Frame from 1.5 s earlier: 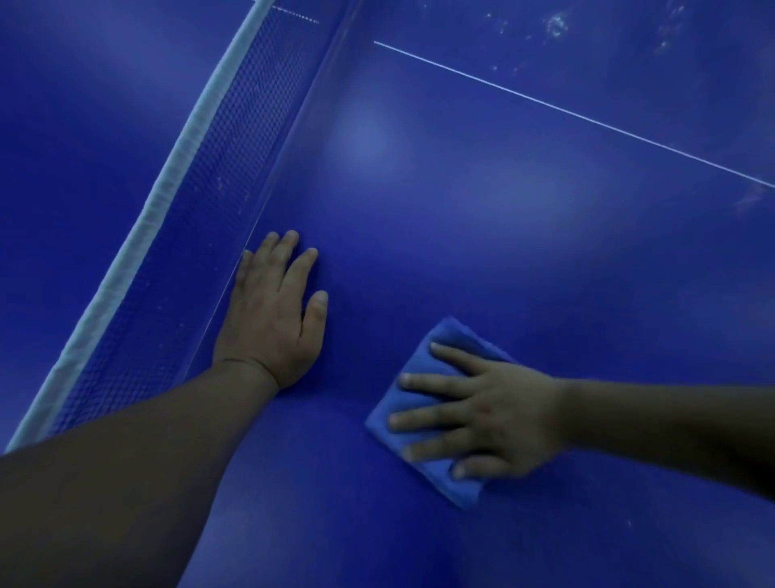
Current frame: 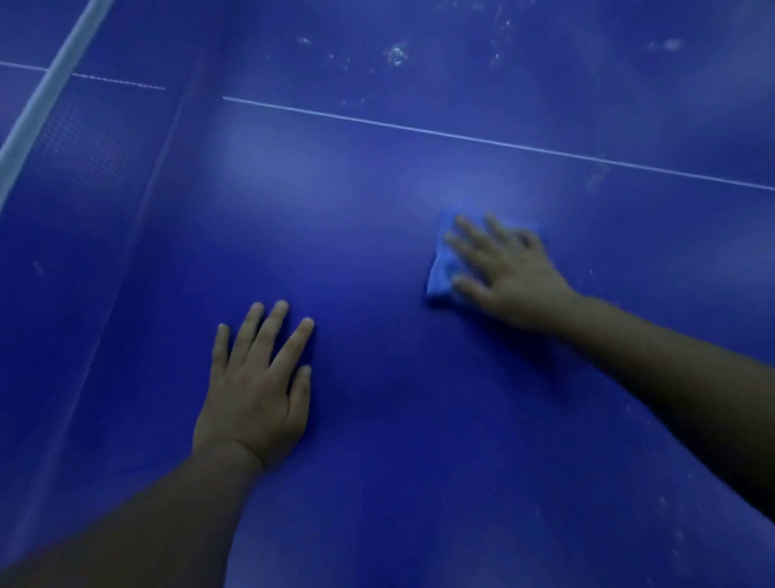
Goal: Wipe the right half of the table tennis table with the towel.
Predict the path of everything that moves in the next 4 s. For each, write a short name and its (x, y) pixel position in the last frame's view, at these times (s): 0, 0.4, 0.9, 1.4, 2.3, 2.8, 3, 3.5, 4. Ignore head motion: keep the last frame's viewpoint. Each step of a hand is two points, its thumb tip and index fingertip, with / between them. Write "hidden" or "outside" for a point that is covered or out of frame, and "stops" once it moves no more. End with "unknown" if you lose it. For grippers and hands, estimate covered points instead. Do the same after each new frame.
folded blue towel: (484, 259) (454, 204) (535, 185) (604, 193) (558, 298) (549, 331) (510, 422) (508, 531) (417, 535)
left hand: (303, 366)/(304, 322) (304, 367)/(301, 323) (305, 367)/(303, 325) (305, 367)/(301, 324) (306, 366)/(302, 321) (294, 369)/(290, 321) (282, 449)/(280, 392) outside/(218, 521) outside/(227, 518)
right hand: (456, 277)/(448, 231) (426, 210)/(432, 172) (506, 180)/(523, 147) (576, 178)/(602, 155) (524, 308)/(520, 261) (513, 338)/(515, 289) (468, 431)/(475, 373) (462, 552)/(460, 481) (380, 569)/(362, 500)

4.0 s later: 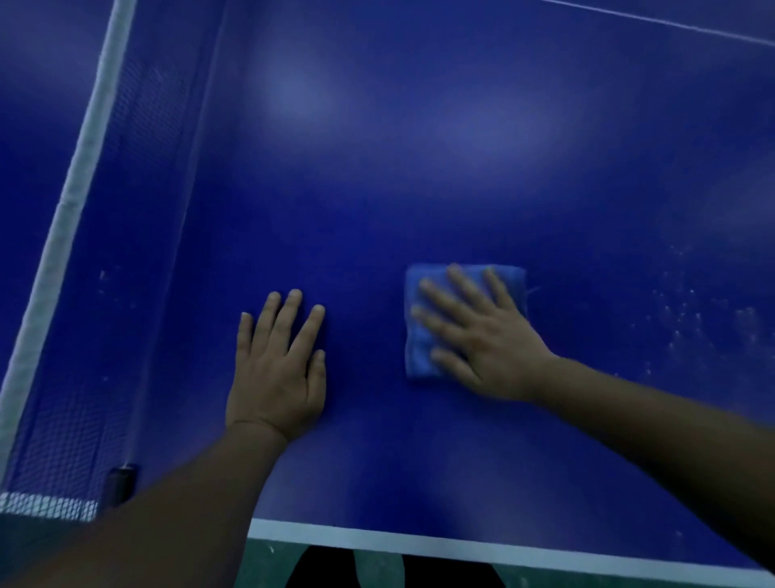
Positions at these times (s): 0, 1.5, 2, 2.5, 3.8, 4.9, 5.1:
folded blue towel: (465, 320) (438, 194) (439, 223) (516, 415) (584, 475) (632, 501) (772, 532)
left hand: (317, 349)/(313, 307) (319, 352)/(313, 308) (320, 352)/(311, 310) (322, 351)/(312, 308) (325, 358)/(313, 304) (463, 510)/(449, 443) (461, 510)/(449, 443)
right hand: (435, 343)/(419, 299) (403, 198)/(411, 157) (404, 239)/(405, 201) (480, 436)/(469, 387) (556, 437)/(597, 413) (594, 495)/(606, 445) (756, 492)/outside

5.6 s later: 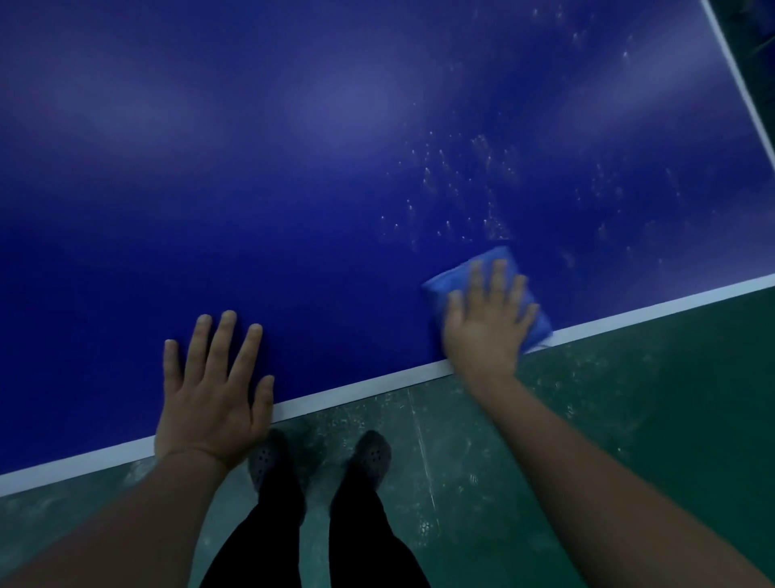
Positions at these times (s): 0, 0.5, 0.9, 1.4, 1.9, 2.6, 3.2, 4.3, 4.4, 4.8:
folded blue towel: (488, 307) (441, 325) (459, 328) (443, 324) (494, 226) (551, 265) (422, 274) (361, 18) (362, 26) (339, 11)
left hand: (266, 375)/(246, 328) (266, 374)/(245, 327) (266, 375)/(246, 326) (261, 374)/(228, 328) (262, 375)/(236, 334) (265, 374)/(238, 331) (265, 348)/(241, 318) (314, 103)/(297, 87) stops
right hand: (460, 294)/(482, 264) (408, 326)/(425, 286) (429, 325)/(452, 288) (410, 327)/(427, 284) (471, 218)/(490, 192) (525, 243)/(550, 225) (391, 291)/(386, 253) (339, 27)/(330, 2) (346, 46)/(324, 25) (322, 25)/(303, 4)

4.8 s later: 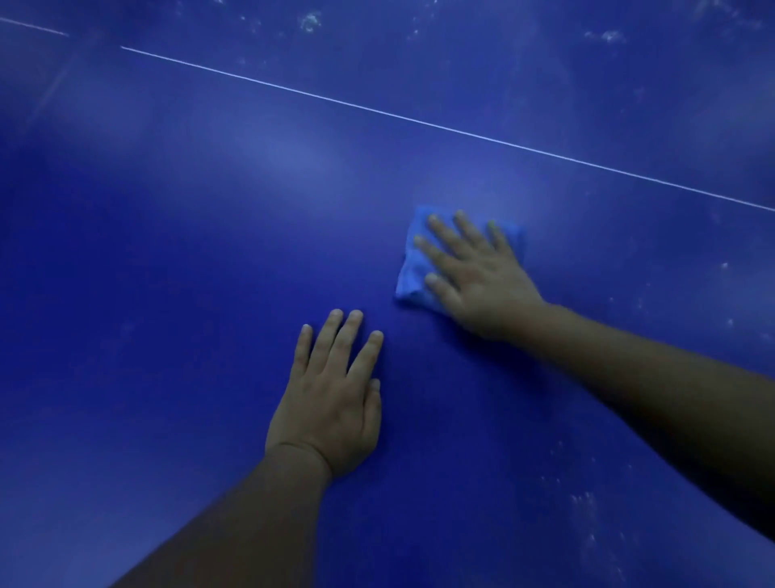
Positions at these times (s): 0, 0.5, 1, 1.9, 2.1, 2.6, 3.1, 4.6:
folded blue towel: (459, 262) (531, 180) (625, 201) (548, 372) (532, 402) (442, 496) (357, 552) (60, 301)
left hand: (372, 382)/(371, 339) (373, 381)/(371, 336) (376, 380)/(371, 338) (381, 382)/(372, 329) (361, 409)/(353, 352) outside outside outside
right hand: (430, 276)/(423, 237) (504, 173)/(517, 142) (601, 178)/(621, 155) (516, 386)/(501, 333) (488, 396)/(503, 348) (395, 496)/(413, 435) (309, 566)/(314, 495) (16, 336)/outside

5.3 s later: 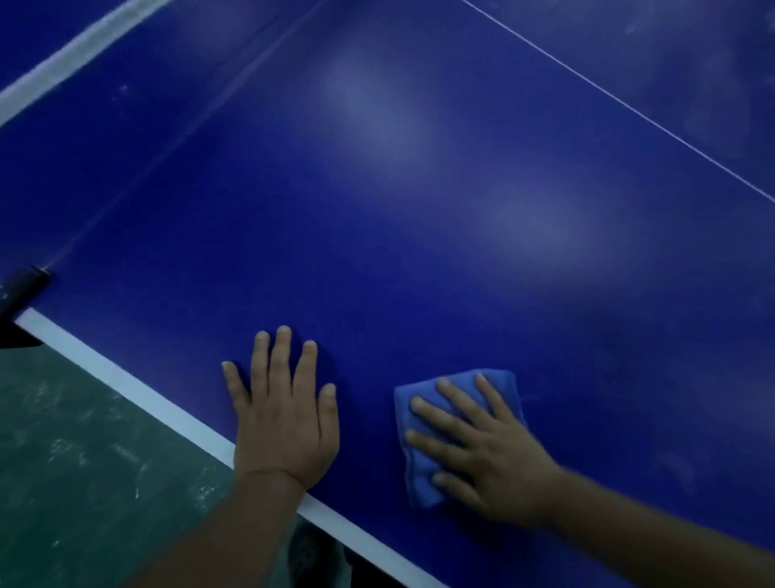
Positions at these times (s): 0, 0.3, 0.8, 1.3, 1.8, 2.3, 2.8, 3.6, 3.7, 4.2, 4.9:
folded blue towel: (460, 434) (570, 315) (601, 415) (649, 411) (647, 432) outside outside (675, 527) (686, 493) (755, 299) (730, 253)
left hand: (325, 384)/(304, 348) (330, 385)/(305, 343) (378, 459)/(368, 394) (417, 502)/(418, 447) (415, 503)/(416, 446) (417, 505)/(418, 448) (419, 507)/(419, 443) (544, 487)/(526, 431) (564, 449)/(554, 405) (666, 338)/(647, 297) (649, 339)/(631, 307)
right hand: (435, 470)/(407, 427) (536, 301)/(553, 268) (568, 394)/(587, 357) (618, 392)/(637, 358) (618, 407)/(642, 377) (667, 587)/(700, 563) outside (633, 525)/(632, 472) (646, 492)/(645, 442) (733, 298)/(723, 265) (705, 254)/(709, 225)

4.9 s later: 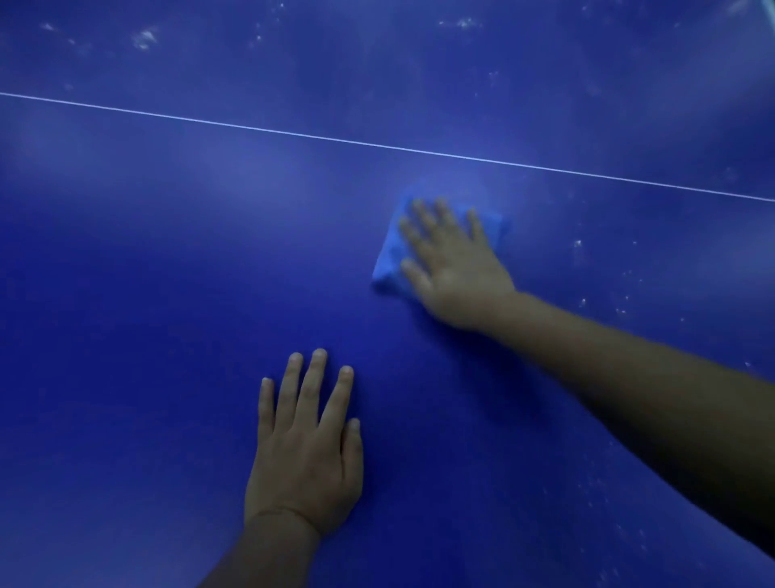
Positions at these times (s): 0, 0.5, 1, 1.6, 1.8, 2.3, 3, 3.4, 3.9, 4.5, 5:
folded blue towel: (438, 247) (400, 228) (433, 205) (639, 213) (485, 223) (494, 352) (627, 223) (587, 288) (557, 432) (620, 474) outside
left hand: (350, 421)/(342, 373) (350, 421)/(342, 373) (354, 417)/(339, 373) (361, 407)/(341, 373) (356, 415)/(340, 371) (356, 416)/(339, 372) (356, 415)/(339, 369) (355, 418)/(338, 369) (361, 422)/(339, 364) outside outside
right hand: (409, 264)/(408, 223) (361, 235)/(369, 194) (404, 209)/(411, 174) (616, 184)/(648, 175) (453, 229)/(460, 193) (470, 373)/(448, 329) (594, 208)/(607, 177) (550, 302)/(546, 255) (522, 455)/(499, 396) (573, 468)/(585, 409) outside/(612, 571)

